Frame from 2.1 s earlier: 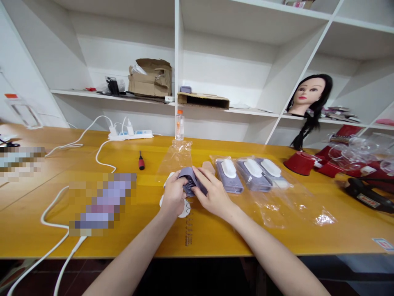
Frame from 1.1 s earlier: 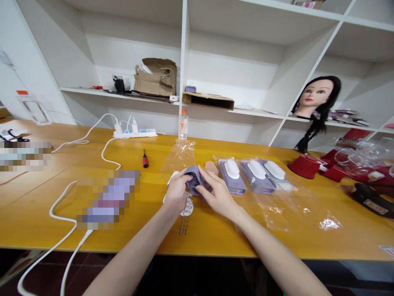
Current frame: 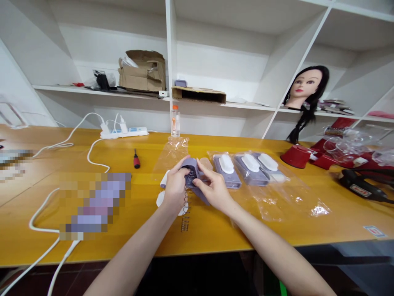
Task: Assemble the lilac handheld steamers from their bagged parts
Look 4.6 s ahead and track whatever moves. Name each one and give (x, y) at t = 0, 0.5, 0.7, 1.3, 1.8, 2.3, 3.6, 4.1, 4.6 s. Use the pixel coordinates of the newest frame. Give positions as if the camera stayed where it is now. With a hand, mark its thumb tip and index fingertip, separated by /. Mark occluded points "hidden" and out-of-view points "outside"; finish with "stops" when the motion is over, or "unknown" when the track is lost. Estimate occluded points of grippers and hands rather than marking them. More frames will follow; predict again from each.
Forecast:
lilac plastic cap: (190, 171) (191, 172) (191, 173) (198, 171) (197, 170) (196, 171) (201, 171) (196, 171) (194, 172)
metal coil spring: (186, 203) (185, 201) (189, 203) (202, 209) (201, 209) (201, 208) (208, 199) (204, 196) (191, 187)
left hand: (191, 170)/(189, 157) (193, 170)/(190, 154) (194, 170)/(190, 155) (201, 172)/(197, 157) (197, 173)/(194, 158) (197, 173)/(193, 157) (200, 177)/(196, 158) (195, 174)/(191, 156) (191, 168)/(192, 160)
right hand: (195, 180)/(195, 158) (196, 179)/(197, 160) (197, 179)/(196, 160) (203, 174)/(197, 165) (201, 173)/(196, 166) (201, 174)/(195, 166) (205, 168)/(198, 164) (202, 167)/(196, 161) (208, 172)/(199, 157)

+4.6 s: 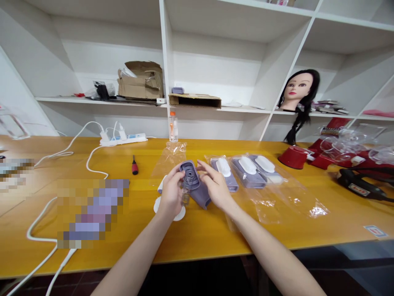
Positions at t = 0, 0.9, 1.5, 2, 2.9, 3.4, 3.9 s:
metal coil spring: (187, 191) (199, 193) (203, 192) (211, 189) (195, 199) (198, 206) (180, 210)
right hand: (203, 176)/(195, 161) (194, 182)/(190, 173) (198, 183)/(198, 164) (207, 180)/(199, 162) (193, 188)/(188, 172) stops

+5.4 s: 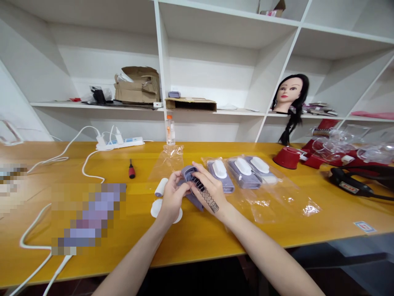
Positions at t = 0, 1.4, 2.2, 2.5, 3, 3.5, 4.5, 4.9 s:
metal coil spring: (205, 195) (200, 198) (194, 205) (193, 204) (195, 206) (198, 206) (208, 194) (193, 178)
left hand: (192, 182)/(187, 175) (188, 179)/(185, 176) (186, 181)/(186, 173) (186, 180)/(187, 174) (187, 181)/(187, 173) (186, 180)/(187, 174) (191, 183)/(193, 166) (187, 172)/(188, 166)

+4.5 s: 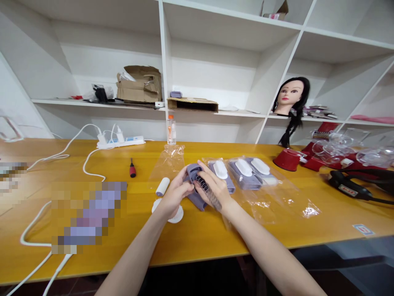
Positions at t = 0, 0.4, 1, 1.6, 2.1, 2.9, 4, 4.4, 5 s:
lilac plastic cap: (193, 174) (192, 175) (190, 176) (192, 179) (192, 182) (193, 184) stops
metal coil spring: (210, 195) (195, 179) (199, 175) (200, 181) (197, 185) (196, 172) (195, 183) (197, 179) (196, 179)
left hand: (193, 184)/(195, 167) (189, 173)/(190, 166) (188, 173)/(189, 166) (193, 176)/(189, 164) (194, 179)/(191, 168) stops
right hand: (197, 184)/(193, 175) (195, 186)/(193, 169) (200, 183)/(196, 166) (198, 183)/(192, 180) (198, 186)/(196, 183) (198, 187)/(197, 184) (199, 185)/(196, 185) (198, 184)/(196, 186) (198, 188)/(197, 188)

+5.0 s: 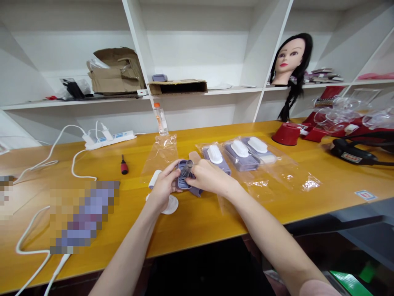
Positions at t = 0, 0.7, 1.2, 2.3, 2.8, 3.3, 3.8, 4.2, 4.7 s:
metal coil spring: (187, 168) (188, 171) (186, 171) (183, 168) (179, 172) (178, 173) (180, 173) (180, 176) (181, 177)
left hand: (183, 170)/(183, 161) (183, 171)/(182, 160) (182, 171)/(183, 160) (181, 171)/(184, 161) (182, 182)/(187, 160) (183, 186)/(187, 160) stops
right hand: (190, 177)/(190, 176) (189, 178)/(189, 175) (189, 176)/(189, 173) (188, 177)/(188, 173) (188, 174)/(186, 171) (191, 171)/(184, 165) (190, 172)/(185, 167) (191, 172)/(187, 169) (189, 174)/(187, 170)

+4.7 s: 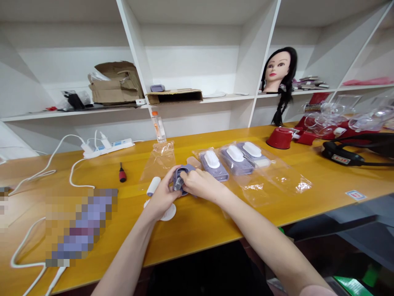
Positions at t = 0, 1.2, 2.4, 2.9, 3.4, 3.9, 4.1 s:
lilac plastic cap: (180, 180) (174, 183) (173, 178) stops
metal coil spring: (179, 183) (169, 194) (177, 182) stops
left hand: (181, 193)/(182, 167) (182, 188)/(183, 165) (176, 182)/(178, 164) (174, 181)/(175, 163) unknown
right hand: (186, 179)/(184, 176) (178, 180)/(175, 182) (180, 173)/(177, 174) (181, 173)/(179, 175) (180, 172)/(176, 175) (179, 171)/(176, 173) (180, 171)/(176, 172)

